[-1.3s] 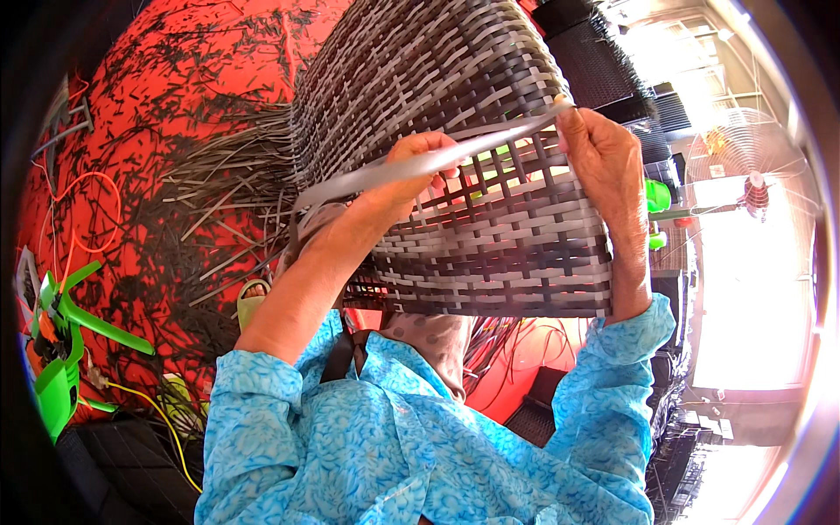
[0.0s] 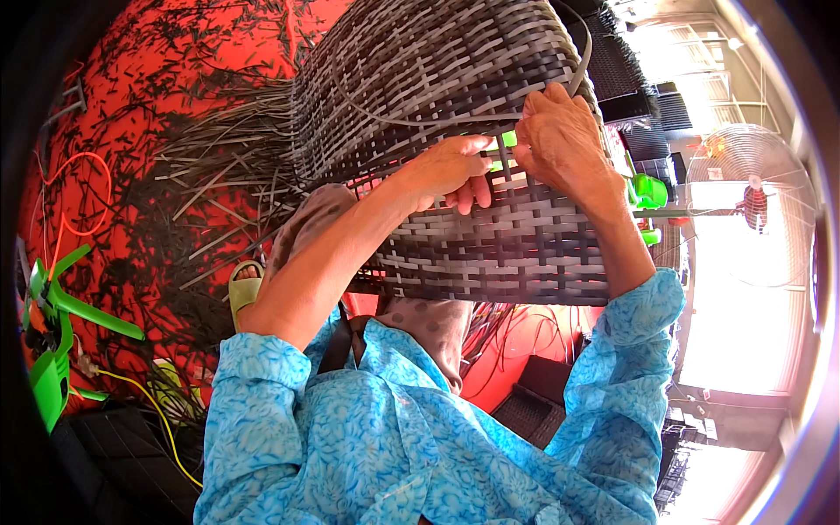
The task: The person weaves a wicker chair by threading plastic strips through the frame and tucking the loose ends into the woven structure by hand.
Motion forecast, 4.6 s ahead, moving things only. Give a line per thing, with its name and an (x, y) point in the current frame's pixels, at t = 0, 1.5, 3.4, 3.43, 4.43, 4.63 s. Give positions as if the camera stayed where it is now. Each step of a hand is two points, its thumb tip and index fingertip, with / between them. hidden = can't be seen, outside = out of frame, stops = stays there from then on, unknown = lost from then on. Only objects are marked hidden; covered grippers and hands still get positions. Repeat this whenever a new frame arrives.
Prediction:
gray plastic weaving strip: (453, 122) (411, 142) (422, 124) (422, 124) (408, 119) (411, 115)
left hand: (488, 162)/(491, 149) (439, 157)/(450, 164) (427, 176)/(441, 171) (428, 176)/(442, 172) (393, 178)/(401, 182) (403, 183)/(416, 178)
right hand: (521, 141)/(530, 140) (481, 155)/(491, 152) (454, 158)/(468, 152) (452, 158)/(465, 152) (420, 171)/(432, 174) (424, 169)/(438, 171)

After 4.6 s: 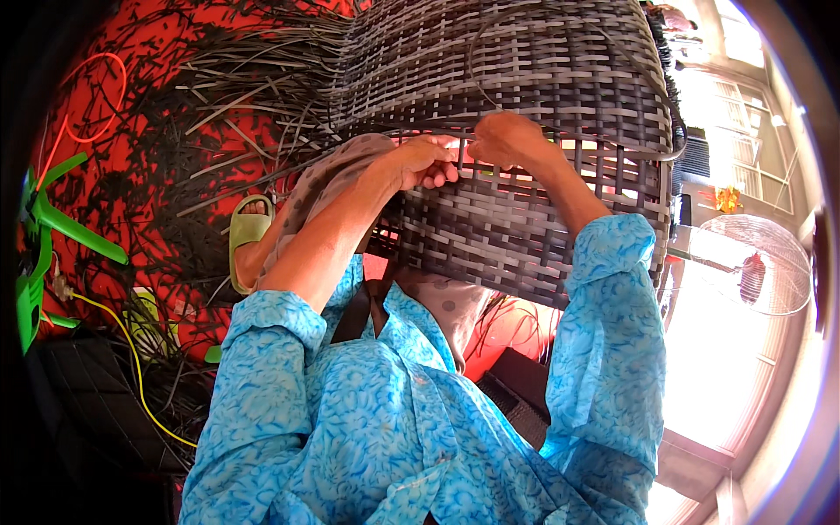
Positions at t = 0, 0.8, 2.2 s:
gray plastic weaving strip: (480, 89) (369, 129) (381, 129)
left hand: (452, 153)/(463, 151) (192, 132)/(194, 126) (329, 126)/(337, 118)
right hand: (481, 147)/(492, 151) (596, 118)/(587, 88) (668, 180)/(671, 158)

